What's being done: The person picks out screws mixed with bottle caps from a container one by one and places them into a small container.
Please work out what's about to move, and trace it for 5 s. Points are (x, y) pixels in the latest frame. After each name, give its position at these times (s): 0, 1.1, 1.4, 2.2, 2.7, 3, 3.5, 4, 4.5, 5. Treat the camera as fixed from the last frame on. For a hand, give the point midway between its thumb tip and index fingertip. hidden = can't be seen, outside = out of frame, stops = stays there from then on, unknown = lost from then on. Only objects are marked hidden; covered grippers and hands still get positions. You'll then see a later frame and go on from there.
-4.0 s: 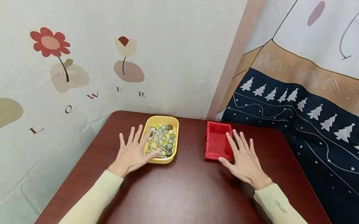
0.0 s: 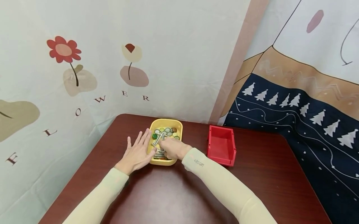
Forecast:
silver screw: hidden (169, 139) (179, 138) (208, 132) (219, 133) (217, 137) hidden hidden hidden (219, 145)
right hand: (158, 152) (163, 142) (172, 138) (201, 135) (211, 136) (211, 139) (208, 140) (208, 134) (188, 133) (165, 143)

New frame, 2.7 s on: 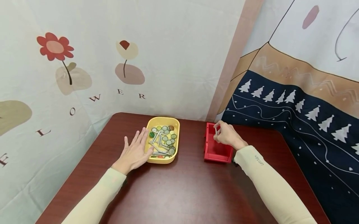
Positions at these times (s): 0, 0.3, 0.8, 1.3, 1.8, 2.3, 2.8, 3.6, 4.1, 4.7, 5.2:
silver screw: (216, 131) (215, 135) hidden hidden hidden (216, 144) stops
silver screw: (164, 147) (164, 147) (164, 147) (164, 147) (164, 147) (164, 147) (164, 147) hidden hidden (161, 143) (162, 139)
right hand: (208, 133) (208, 136) (206, 138) (205, 131) (185, 131) (162, 141) (155, 149) (157, 153) (161, 152) (156, 146) (156, 140)

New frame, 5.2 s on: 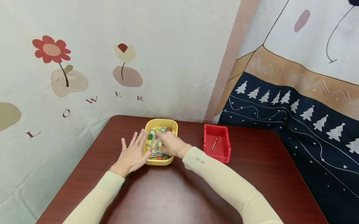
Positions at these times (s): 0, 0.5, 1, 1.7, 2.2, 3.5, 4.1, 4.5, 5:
silver screw: (160, 141) (165, 138) (171, 135) (188, 131) (199, 130) (210, 133) (208, 138) hidden hidden
right hand: (154, 142) (157, 139) (163, 136) (181, 132) (192, 130) (203, 133) (203, 137) (204, 138) (204, 134)

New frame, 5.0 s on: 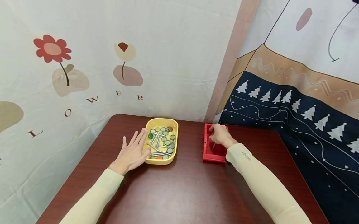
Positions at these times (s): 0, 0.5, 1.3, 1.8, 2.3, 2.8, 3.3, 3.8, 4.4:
right hand: (205, 134) (204, 129) (189, 134) (173, 138) (157, 143) (150, 146) (152, 146) (157, 144) (157, 143)

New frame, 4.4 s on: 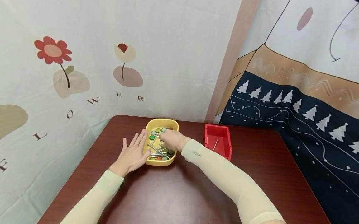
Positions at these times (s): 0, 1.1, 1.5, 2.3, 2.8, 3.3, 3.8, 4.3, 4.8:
silver screw: hidden (170, 138) (175, 141) (187, 142) (195, 140) (203, 139) (211, 139) (212, 141) (212, 142)
right hand: (158, 144) (160, 137) (164, 138) (176, 140) (184, 138) (193, 136) (202, 134) (204, 136) (205, 137)

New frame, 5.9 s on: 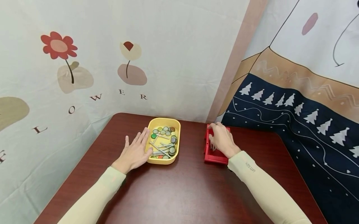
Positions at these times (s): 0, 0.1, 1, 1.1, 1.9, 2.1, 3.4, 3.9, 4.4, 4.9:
right hand: (204, 132) (201, 132) (170, 141) (167, 142) (157, 149) (159, 150) (154, 144) (153, 143) (157, 142) (162, 142)

